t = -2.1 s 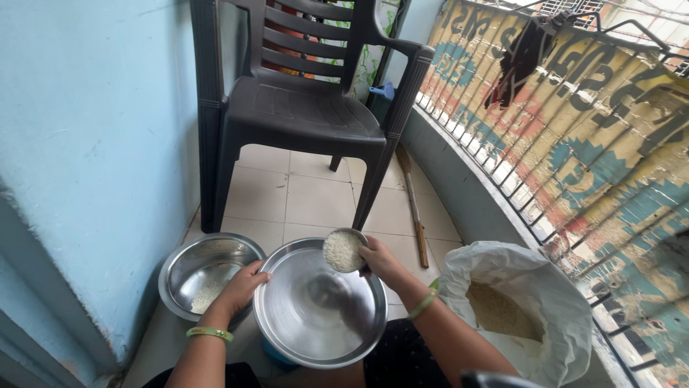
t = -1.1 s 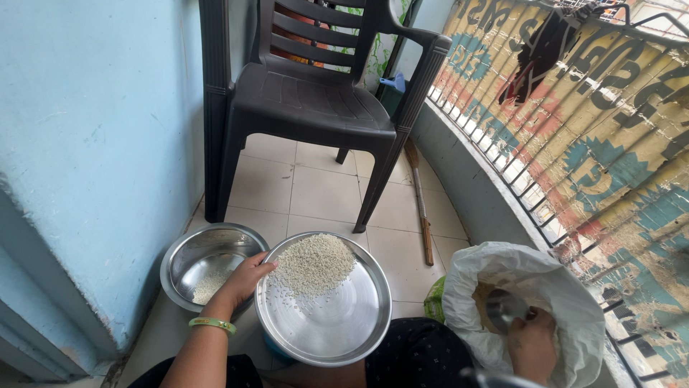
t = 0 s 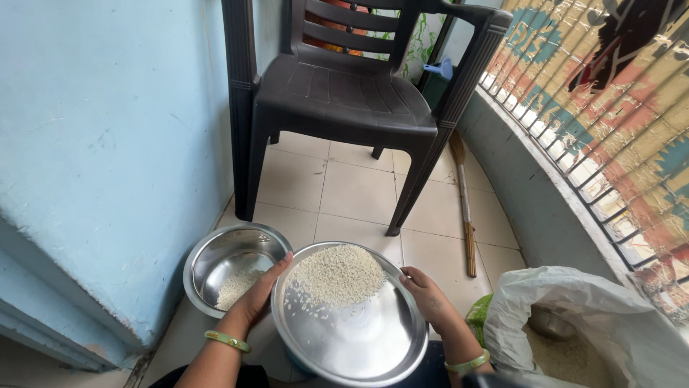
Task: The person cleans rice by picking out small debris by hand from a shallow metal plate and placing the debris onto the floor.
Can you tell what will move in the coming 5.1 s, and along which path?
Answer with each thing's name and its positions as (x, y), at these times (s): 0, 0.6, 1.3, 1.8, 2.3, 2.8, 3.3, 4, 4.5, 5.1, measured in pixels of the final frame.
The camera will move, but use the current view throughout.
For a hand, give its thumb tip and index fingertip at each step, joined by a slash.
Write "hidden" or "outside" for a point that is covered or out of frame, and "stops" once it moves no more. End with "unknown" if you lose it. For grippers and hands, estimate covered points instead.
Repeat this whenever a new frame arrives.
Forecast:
shallow round metal plate: (350, 314) (337, 313) stops
left hand: (288, 254)/(309, 269) (280, 250)/(302, 262) (289, 260)/(298, 263) (292, 264)/(297, 265) stops
right hand: (402, 276)/(397, 275) (393, 275)/(393, 271) (367, 293)/(358, 286) (379, 294)/(367, 289) (374, 301)/(367, 295) (358, 329)/(357, 326) (348, 352)/(350, 346) (370, 301)/(363, 299) (420, 266)/(423, 258) (375, 297)/(364, 289)

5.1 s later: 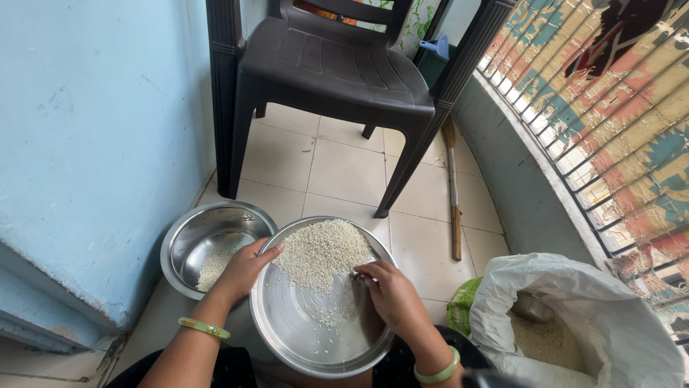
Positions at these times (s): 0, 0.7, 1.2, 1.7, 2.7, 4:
right hand: (366, 277)/(355, 268) (331, 299)/(320, 279) (363, 270)/(357, 261) (370, 276)/(361, 269) (342, 290)/(314, 270) (334, 320)/(308, 314)

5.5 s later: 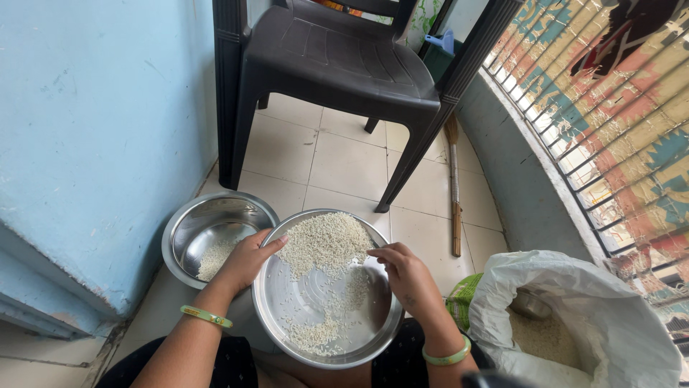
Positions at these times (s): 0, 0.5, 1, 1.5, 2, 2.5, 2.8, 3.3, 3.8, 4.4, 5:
right hand: (384, 262)/(368, 253) (381, 268)/(367, 259) (374, 279)/(355, 263) (360, 273)/(342, 256) (371, 268)/(355, 254) (373, 262)/(362, 254) (375, 263)/(364, 256) (373, 262)/(364, 256) (349, 304)/(325, 291) (342, 291)/(320, 274) (344, 279)/(318, 263)

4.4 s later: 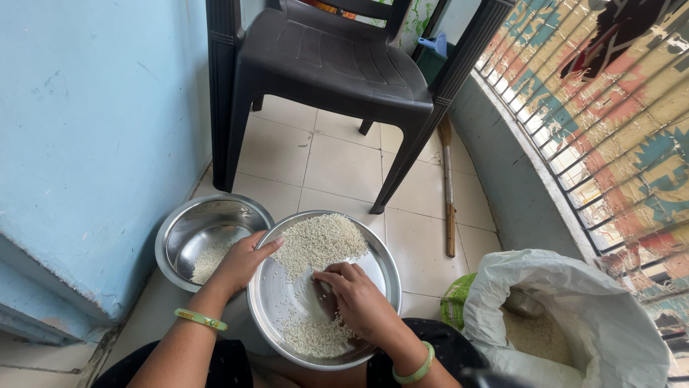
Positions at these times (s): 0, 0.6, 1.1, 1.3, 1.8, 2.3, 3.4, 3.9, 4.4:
right hand: (338, 291)/(316, 274) (339, 279)/(314, 263) (355, 282)/(339, 274) (349, 293)/(339, 288) (364, 273)/(349, 262) (358, 274)/(342, 260) (343, 281)/(323, 261) (352, 283)/(333, 270) (335, 310)/(305, 299)

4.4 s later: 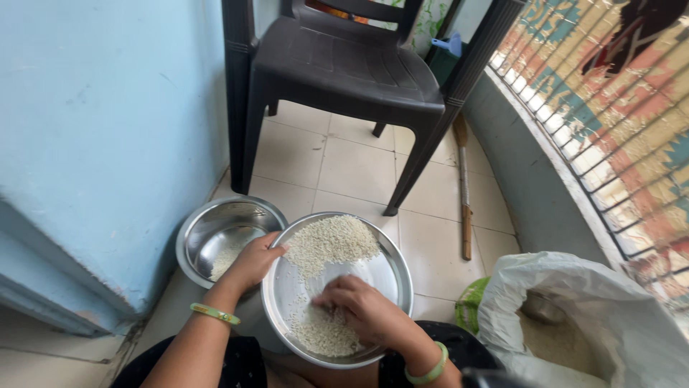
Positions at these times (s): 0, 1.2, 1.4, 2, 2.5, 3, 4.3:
shallow round metal plate: (336, 290) (432, 354) (434, 355) (341, 315) (318, 297) stops
portion of white rice grains: (331, 242) (431, 320) (434, 321) (340, 268) (315, 248) stops
left hand: (289, 247)/(294, 240) (392, 301)/(392, 301) (394, 301)/(394, 301) (305, 261)/(307, 260) (278, 244)/(280, 241) stops
right hand: (345, 310)/(316, 300) (432, 366)/(425, 357) (434, 365)/(428, 353) (375, 301)/(361, 291) (373, 264)/(362, 260) (370, 270)/(354, 257) (357, 281)/(337, 264)

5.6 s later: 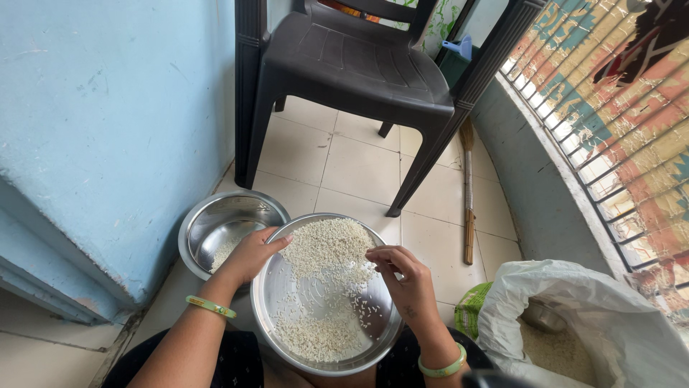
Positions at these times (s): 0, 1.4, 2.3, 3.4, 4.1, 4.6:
right hand: (377, 262)/(369, 255) (351, 304)/(320, 289) (312, 363)/(280, 335) (351, 320)/(354, 319) (378, 269)/(368, 249) (395, 263)/(383, 252)

